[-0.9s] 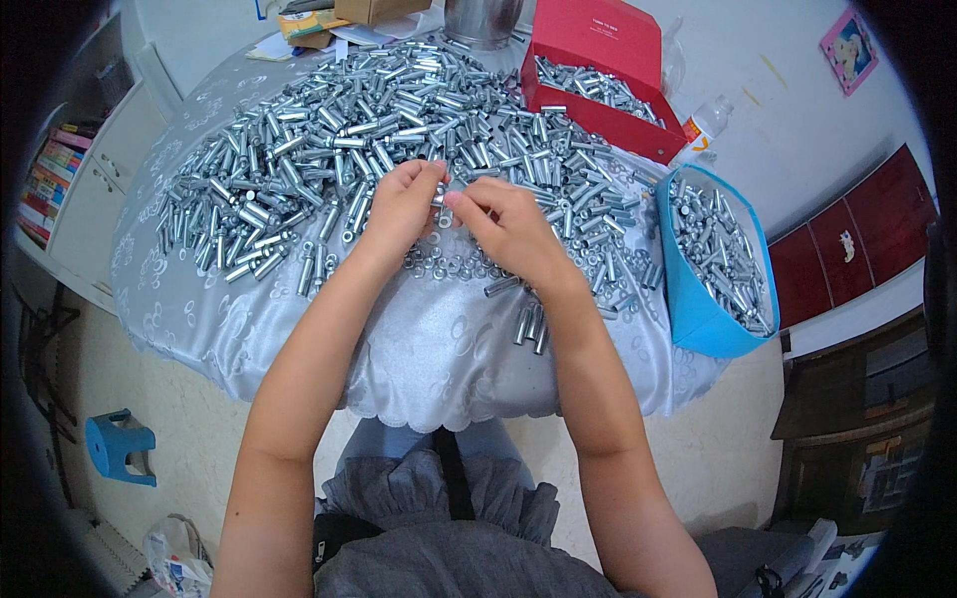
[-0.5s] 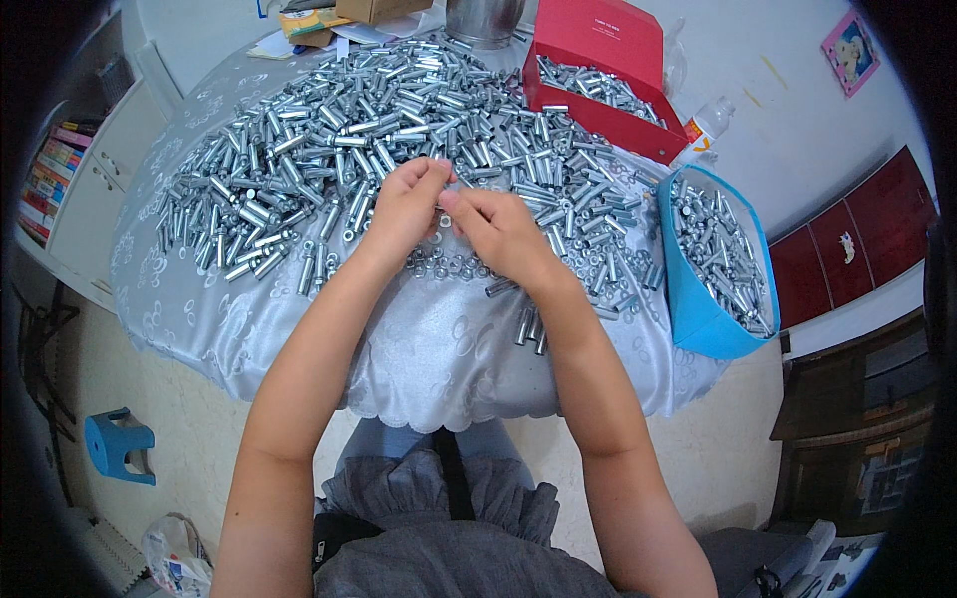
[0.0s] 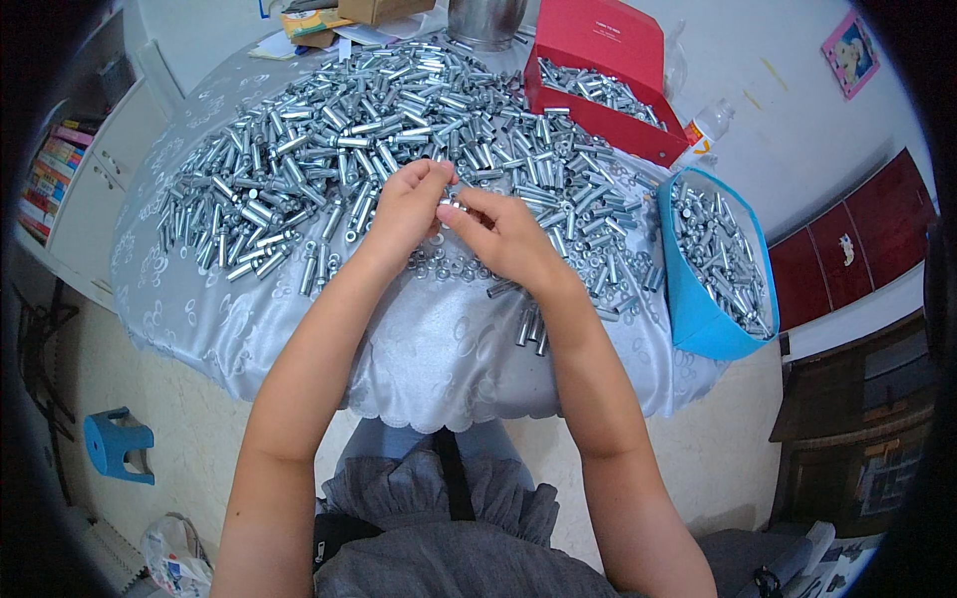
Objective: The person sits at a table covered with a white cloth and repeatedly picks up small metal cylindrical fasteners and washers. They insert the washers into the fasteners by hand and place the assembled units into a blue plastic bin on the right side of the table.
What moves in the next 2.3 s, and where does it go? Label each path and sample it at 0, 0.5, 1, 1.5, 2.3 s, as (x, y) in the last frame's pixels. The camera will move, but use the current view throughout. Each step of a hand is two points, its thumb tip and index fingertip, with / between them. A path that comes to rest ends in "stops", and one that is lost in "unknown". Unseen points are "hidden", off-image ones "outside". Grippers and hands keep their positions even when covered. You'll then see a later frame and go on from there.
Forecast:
silver cylindrical bolt fastener: (447, 197) (449, 201) (455, 197) (441, 229) hidden
left hand: (449, 166)/(457, 182) (448, 167)/(455, 184) (453, 164)/(454, 182) (485, 221)/(457, 229) (494, 239)/(500, 203)
right hand: (446, 215)/(467, 232) (449, 219)/(468, 217) (464, 178)/(458, 225) (547, 149)/(538, 169) (564, 149)/(556, 164)

